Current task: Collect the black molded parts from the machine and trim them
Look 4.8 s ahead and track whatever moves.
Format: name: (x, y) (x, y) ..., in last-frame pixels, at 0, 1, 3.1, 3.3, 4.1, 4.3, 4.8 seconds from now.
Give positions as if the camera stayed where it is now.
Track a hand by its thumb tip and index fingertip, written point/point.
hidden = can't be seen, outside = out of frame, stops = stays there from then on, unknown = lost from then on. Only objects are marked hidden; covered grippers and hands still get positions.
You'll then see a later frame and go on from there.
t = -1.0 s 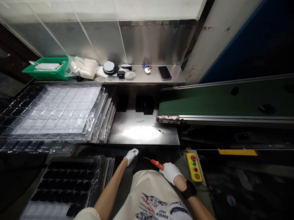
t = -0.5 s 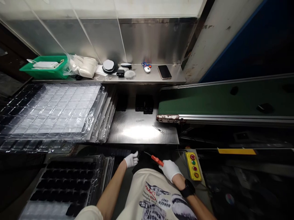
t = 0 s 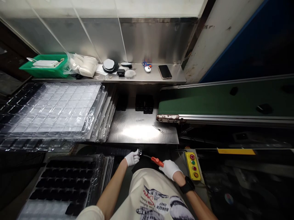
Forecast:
red air blow gun: (157, 161) (161, 158) hidden (177, 129) (174, 120) stops
black molded part: (140, 152) (142, 151) (148, 111) (142, 108) (117, 118) (132, 108) (137, 107)
left hand: (139, 149)/(137, 153) (142, 150)/(139, 151) (146, 109)/(146, 114) (140, 107)/(140, 112) (127, 104)/(126, 119) (130, 100)/(130, 112) (136, 105)/(137, 107)

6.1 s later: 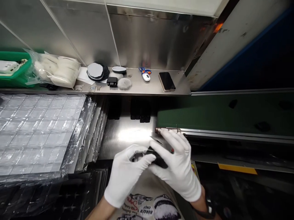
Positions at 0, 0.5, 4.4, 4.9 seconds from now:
black molded part: (154, 157) (145, 194) hidden hidden
left hand: (155, 156)/(151, 153) (155, 173)/(156, 183) unknown
right hand: (150, 162)/(155, 141) (226, 178)/(206, 155) unknown

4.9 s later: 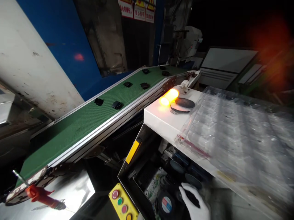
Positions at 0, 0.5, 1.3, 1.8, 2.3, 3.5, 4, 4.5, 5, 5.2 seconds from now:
black molded part: (192, 197) outside outside outside outside outside outside outside outside outside
black molded part: hidden hidden hidden hidden hidden (169, 180) (170, 179) (168, 181) (110, 214) outside
right hand: (181, 194)/(183, 189) (169, 208)/(175, 190) unknown

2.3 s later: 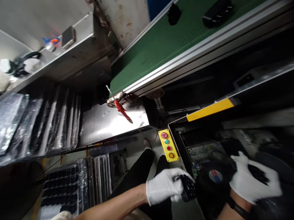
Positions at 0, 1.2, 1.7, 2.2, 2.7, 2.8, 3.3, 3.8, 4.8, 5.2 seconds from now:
black molded part: (187, 187) (192, 175) (191, 172) (189, 171) (147, 151) (117, 138) (89, 125) (83, 116) (82, 112) (82, 112)
black molded part: hidden (259, 173) (258, 171) (257, 173) (166, 148) (132, 137) (90, 116) (95, 114) (91, 111) (91, 111)
black molded part: hidden hidden hidden hidden hidden hidden hidden (108, 102) (109, 103) (103, 115)
left hand: (186, 189)/(191, 183) (195, 192)/(195, 183) (194, 190)/(194, 182) (194, 187)/(192, 181) (152, 157)/(155, 155) (123, 142)/(125, 139) (96, 128)/(95, 125) (90, 119)/(91, 118) (110, 107)/(112, 102) (105, 116)/(107, 115)

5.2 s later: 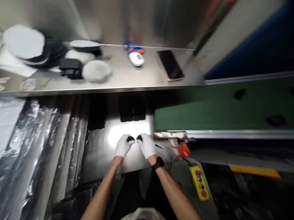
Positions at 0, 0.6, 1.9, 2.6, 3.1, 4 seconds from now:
black molded part: (130, 139) (222, 217) outside (266, 209) (253, 195) hidden
black molded part: hidden outside (254, 207) hidden hidden hidden
left hand: (131, 140)/(131, 138) outside/(207, 203) outside/(258, 214) (257, 203)/(257, 203) (232, 206)/(230, 194) (228, 218)/(209, 198)

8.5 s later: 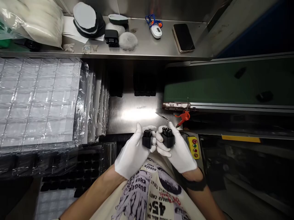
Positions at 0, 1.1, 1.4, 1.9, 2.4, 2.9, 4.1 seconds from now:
black molded part: (147, 139) (140, 141) (143, 141) (157, 143) (163, 144) (158, 135) (154, 129)
black molded part: (168, 137) (168, 140) (174, 138) (168, 140) (176, 143) (172, 139) (176, 133)
left hand: (145, 122)/(155, 128) (140, 121)/(150, 137) (140, 120)/(153, 133) (153, 126)/(160, 131) (166, 135)/(162, 130) (166, 139)/(156, 124) (156, 132)/(156, 124)
right hand: (170, 121)/(161, 133) (169, 123)/(165, 135) (182, 120)/(169, 134) (174, 130)/(167, 139) (183, 127)/(169, 141) (180, 126)/(164, 133) (176, 128)/(167, 127)

